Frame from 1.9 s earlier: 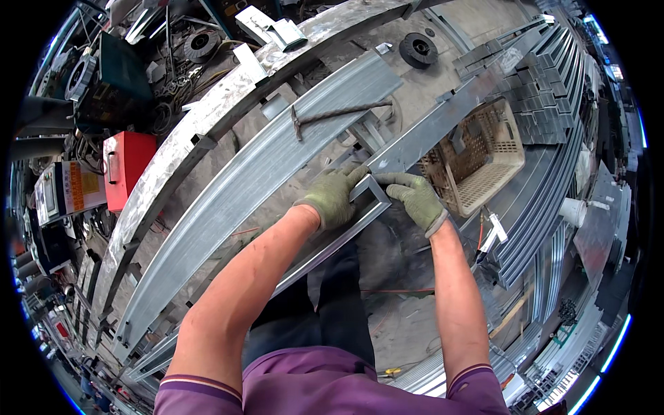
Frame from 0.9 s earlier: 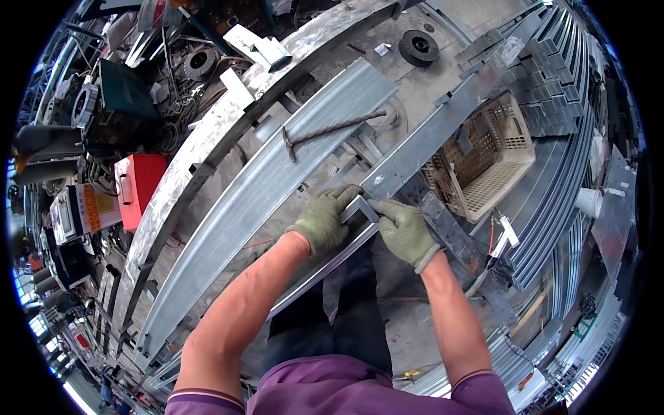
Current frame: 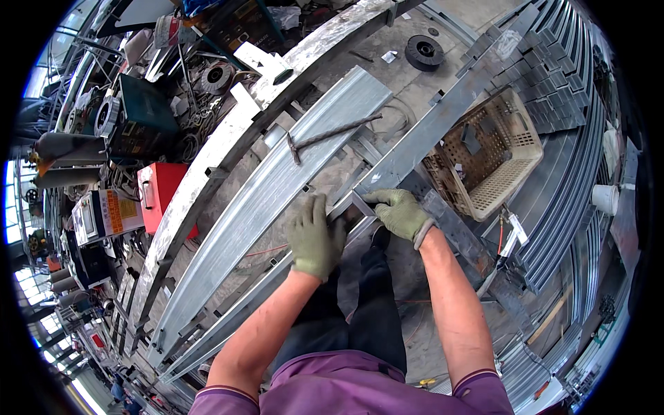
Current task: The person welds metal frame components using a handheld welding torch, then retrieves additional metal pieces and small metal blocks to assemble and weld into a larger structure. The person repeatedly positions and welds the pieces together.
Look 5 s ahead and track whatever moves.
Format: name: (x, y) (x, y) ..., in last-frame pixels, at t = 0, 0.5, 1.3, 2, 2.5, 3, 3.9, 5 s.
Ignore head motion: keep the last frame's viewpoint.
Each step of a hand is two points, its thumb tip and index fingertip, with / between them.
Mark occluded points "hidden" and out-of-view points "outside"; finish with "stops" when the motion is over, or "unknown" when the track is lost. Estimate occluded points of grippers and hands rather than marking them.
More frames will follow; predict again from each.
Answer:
handheld welding torch: (516, 232) (516, 232) (516, 232) (513, 236) (528, 272) (461, 289) (388, 262) (394, 262)
left hand: (344, 226)/(325, 196) (360, 243)/(358, 211) (343, 239)/(350, 209) (347, 245)/(356, 212) (352, 241)/(360, 208) (362, 239)/(367, 204) (364, 238)/(369, 207) (368, 239)/(370, 206)
right hand: (379, 207)/(365, 200) (380, 209)/(366, 201) (466, 270)/(466, 266) (501, 242)/(502, 246) (508, 277)/(512, 273) (437, 309)/(444, 297) (374, 288)/(384, 273) (377, 287)/(386, 277)

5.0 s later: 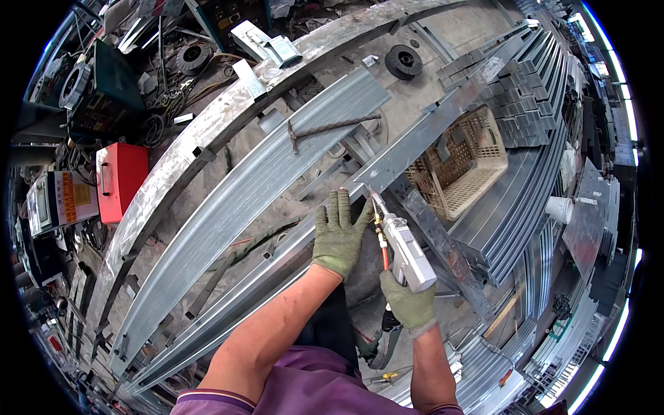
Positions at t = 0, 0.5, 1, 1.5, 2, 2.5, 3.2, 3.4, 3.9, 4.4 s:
handheld welding torch: (406, 251) (400, 251) (400, 252) (398, 251) (398, 251) (399, 250) (397, 254) (398, 256) (398, 259) (401, 264)

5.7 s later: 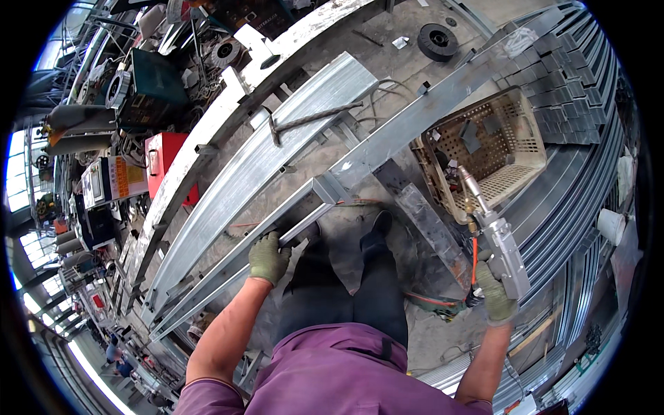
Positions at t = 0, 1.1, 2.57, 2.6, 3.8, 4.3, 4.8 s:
handheld welding torch: (502, 251) (409, 205) (402, 202) (402, 202) (408, 205) (409, 206) (433, 219)
left hand: (290, 247)/(278, 233) (305, 245)/(291, 238) stops
right hand: (480, 265)/(485, 255) (423, 231)/(410, 211) (417, 226)/(410, 210) (417, 226)/(410, 210) (422, 227)/(417, 212) (425, 228)/(418, 211) (437, 243)/(436, 227)

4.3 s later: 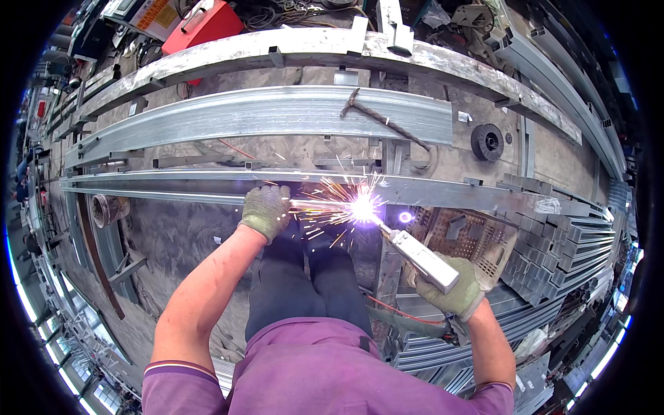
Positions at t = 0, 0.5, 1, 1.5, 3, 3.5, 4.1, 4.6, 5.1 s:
handheld welding torch: (420, 258) (419, 275) (409, 287) (334, 254) (209, 132) (207, 138) (240, 142) (199, 177) (99, 206)
small square metal plate: hidden hidden hidden hidden (451, 231) (446, 228) (447, 251) (336, 238) (175, 145)
small ribbed square metal plate: (455, 226) (455, 226) (455, 226) (455, 226) (455, 226) (445, 225) (435, 255) (320, 248) (171, 158)
left hand: (289, 211)/(280, 197) (289, 210)/(283, 198) (299, 203)/(295, 193) (272, 198)/(273, 189) (248, 188)/(248, 192) (243, 197)/(239, 199) (283, 205)/(281, 204) (218, 235)/(224, 224) (107, 204)/(109, 200)
right hand: (420, 281)/(423, 266) (411, 294)/(415, 282) (393, 305)/(400, 297) (325, 256)/(335, 238) (445, 236)/(447, 246) (443, 218)/(447, 233) (441, 248)/(441, 247) (345, 246)/(343, 241) (175, 146)/(185, 147)

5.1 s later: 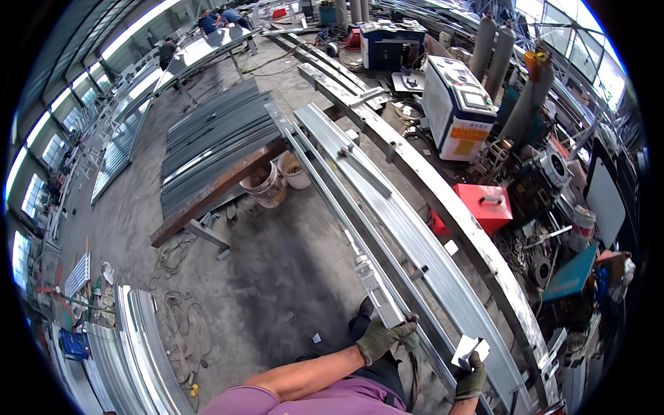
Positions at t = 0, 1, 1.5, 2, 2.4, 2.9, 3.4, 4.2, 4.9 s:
handheld welding torch: (378, 293) (293, 160) (251, 137) (255, 134) (267, 126) (293, 129) (329, 134) (376, 192) (423, 183)
small square metal plate: (477, 351) (389, 176) (346, 138) (340, 139) (290, 157) (286, 154) (297, 142) (292, 135) (293, 142)
small ribbed square metal plate: (464, 351) (377, 181) (334, 145) (332, 142) stops
left hand: (411, 326)/(410, 320) (318, 195)/(320, 200) (274, 163)/(274, 164) (273, 161)/(275, 160) (275, 155)/(282, 155) (291, 162)/(298, 159) (292, 153)/(301, 148) (291, 140)/(294, 135) (297, 151)/(291, 145)
right hand: (477, 352)/(471, 351) (383, 181)/(385, 185) (335, 141)/(341, 147) (337, 139)/(340, 145) (289, 161)/(292, 166) (291, 153)/(304, 151) (317, 165)/(322, 163) (352, 221)/(370, 219) (402, 216)/(407, 225)

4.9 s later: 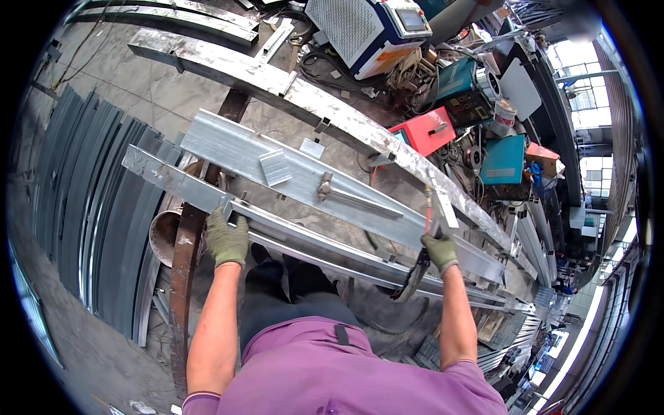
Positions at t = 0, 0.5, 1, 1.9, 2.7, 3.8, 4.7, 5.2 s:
handheld welding torch: (444, 207) (421, 208) (429, 211) (427, 210) hidden hidden hidden hidden
small square metal plate: (225, 209) (220, 214) (225, 217) (235, 212) (236, 208) (236, 212) stops
hammer with smooth metal handle: (344, 194) (344, 194) (344, 194) (339, 188) (240, 212) (231, 213) (229, 219) (241, 226)
left hand: (243, 217)/(220, 208) (230, 225)/(212, 215) (236, 224)/(217, 215) (241, 219)/(224, 214) (245, 214)/(228, 211) (254, 219)/(224, 215) stops
right hand: (424, 238)/(428, 241) (407, 235)/(413, 240) (418, 228)/(429, 225) (354, 197)/(362, 193) (270, 211)/(275, 201) (265, 216)/(268, 204) (264, 219)/(269, 206) (274, 224)/(276, 210)

